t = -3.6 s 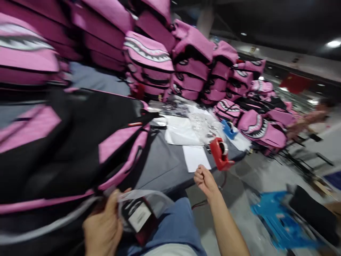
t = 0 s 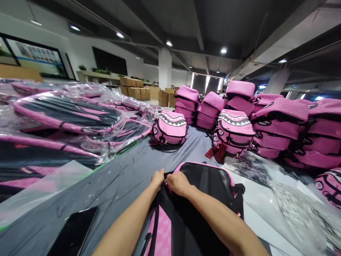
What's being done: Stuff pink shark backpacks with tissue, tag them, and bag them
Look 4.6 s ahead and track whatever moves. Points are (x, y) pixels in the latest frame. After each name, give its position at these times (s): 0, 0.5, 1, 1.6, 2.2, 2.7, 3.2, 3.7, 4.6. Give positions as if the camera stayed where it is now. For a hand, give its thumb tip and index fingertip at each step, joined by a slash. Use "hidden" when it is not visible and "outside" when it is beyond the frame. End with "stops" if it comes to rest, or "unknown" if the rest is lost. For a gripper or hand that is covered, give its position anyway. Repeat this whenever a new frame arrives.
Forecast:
pink and black shark backpack: (194, 213) (195, 217) (206, 218) (208, 211) (208, 211) (217, 235) (200, 224) (202, 214) (199, 233)
left hand: (167, 167)/(165, 169) (170, 155)/(168, 161) (203, 161)/(195, 166) (232, 188)/(234, 185) (237, 189)/(238, 187) (225, 200)/(231, 203) (206, 250)/outside (197, 180)/(196, 167) (189, 181)/(192, 169)
right hand: (167, 179)/(168, 184) (175, 165)/(171, 160) outside (240, 175)/(244, 177) (253, 195)/(255, 195) (257, 175)/(256, 174) (209, 178)/(214, 167) (208, 183)/(214, 172) (219, 172)/(220, 177)

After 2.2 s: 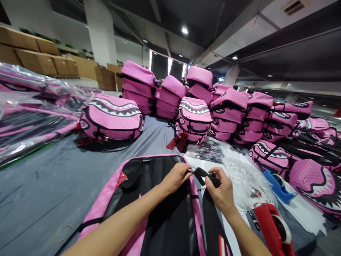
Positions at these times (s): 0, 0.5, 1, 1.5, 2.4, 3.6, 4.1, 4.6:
pink and black shark backpack: (157, 210) (163, 226) (156, 219) (158, 210) (156, 227) (150, 213) (151, 236) (147, 247)
left hand: (194, 173)/(196, 171) (180, 188)/(187, 189) (153, 251)/outside (153, 175)/(151, 161) (142, 179)/(145, 165) (207, 224)/(207, 218) (146, 186)/(144, 173) (142, 195)/(140, 190)
right hand: (205, 176)/(207, 176) (209, 158)/(209, 157) (168, 169)/(174, 157) (167, 175)/(173, 162) (179, 161)/(180, 166) (143, 162)/(140, 167) (165, 186)/(170, 169) (168, 194)/(167, 185)

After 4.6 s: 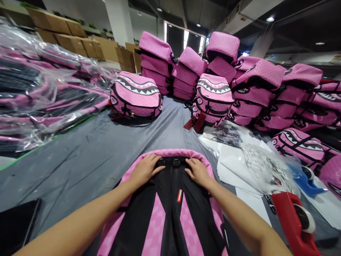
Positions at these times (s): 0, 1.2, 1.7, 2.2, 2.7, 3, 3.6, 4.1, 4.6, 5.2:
pink and black shark backpack: (169, 206) (170, 186) (163, 187) (163, 189) (169, 214) (168, 208) (173, 212) (170, 215) (166, 216) (178, 209)
left hand: (164, 166)/(162, 162) (181, 162)/(181, 151) (186, 165)/(185, 155) (181, 160)/(186, 151) (181, 154)/(178, 157) (184, 154)/(182, 154) (185, 253)/(180, 252) (173, 212)/(178, 199) (175, 216)/(178, 194) (175, 175)/(175, 160)
right hand: (186, 169)/(185, 161) (196, 153)/(192, 145) (158, 149)/(154, 145) (156, 153)/(149, 143) (199, 196)/(200, 190) (203, 203)/(197, 202) (174, 208)/(170, 192) outside (167, 248)/(166, 242) (178, 177)/(178, 165)

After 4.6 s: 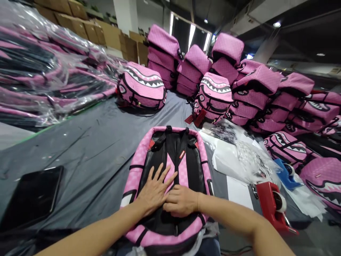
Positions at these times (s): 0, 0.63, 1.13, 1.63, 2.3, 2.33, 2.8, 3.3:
pink and black shark backpack: (169, 183) (179, 180) (179, 160) (177, 159) (172, 189) (172, 189) (172, 189) (177, 198)
clear plastic bag: hidden hidden hidden (215, 135) (186, 146) (186, 147) (186, 153) (190, 161)
left hand: (173, 193)/(176, 176) (175, 161)/(175, 148) (172, 162)/(172, 149) (174, 161)/(174, 148) (181, 156)/(183, 158) (180, 155)/(183, 159) (176, 171)/(164, 180) (166, 178)/(165, 171)
right hand: (165, 214)/(165, 210) (177, 162)/(178, 152) (212, 139)/(213, 141) (222, 137)/(224, 137) (192, 151)/(190, 156) (190, 155)/(188, 159) (185, 160)/(186, 169) (204, 151)/(203, 161)

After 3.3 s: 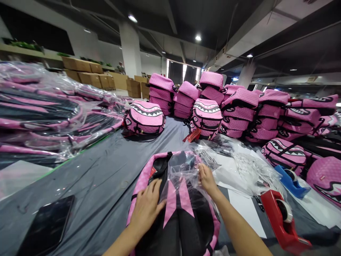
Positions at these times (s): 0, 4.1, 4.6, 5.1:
pink and black shark backpack: (175, 206) (180, 165) stops
clear plastic bag: (186, 174) (181, 192) (180, 190) (180, 188)
left hand: (167, 193)/(165, 187) (136, 232)/(142, 232) (125, 180)/(122, 181) (100, 246)/(101, 249)
right hand: (198, 163)/(199, 173) (220, 202)/(221, 204) unknown

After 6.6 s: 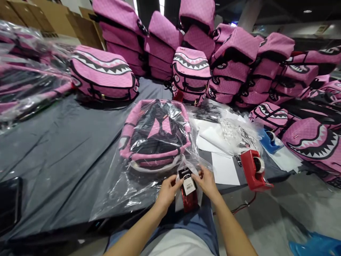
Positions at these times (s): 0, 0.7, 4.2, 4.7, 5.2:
black and red hang tags: (189, 188) (193, 199) hidden hidden hidden
clear plastic bag: (152, 156) (152, 156) (155, 171) (153, 163) (156, 155)
left hand: (185, 178)/(184, 181) (196, 190)/(192, 194) (76, 209)/(81, 213) (77, 224)/(93, 216) (114, 183)/(113, 174)
right hand: (193, 174)/(193, 169) (194, 204)/(193, 205) (217, 178)/(217, 174) (220, 185)/(215, 184) (213, 166)/(211, 168)

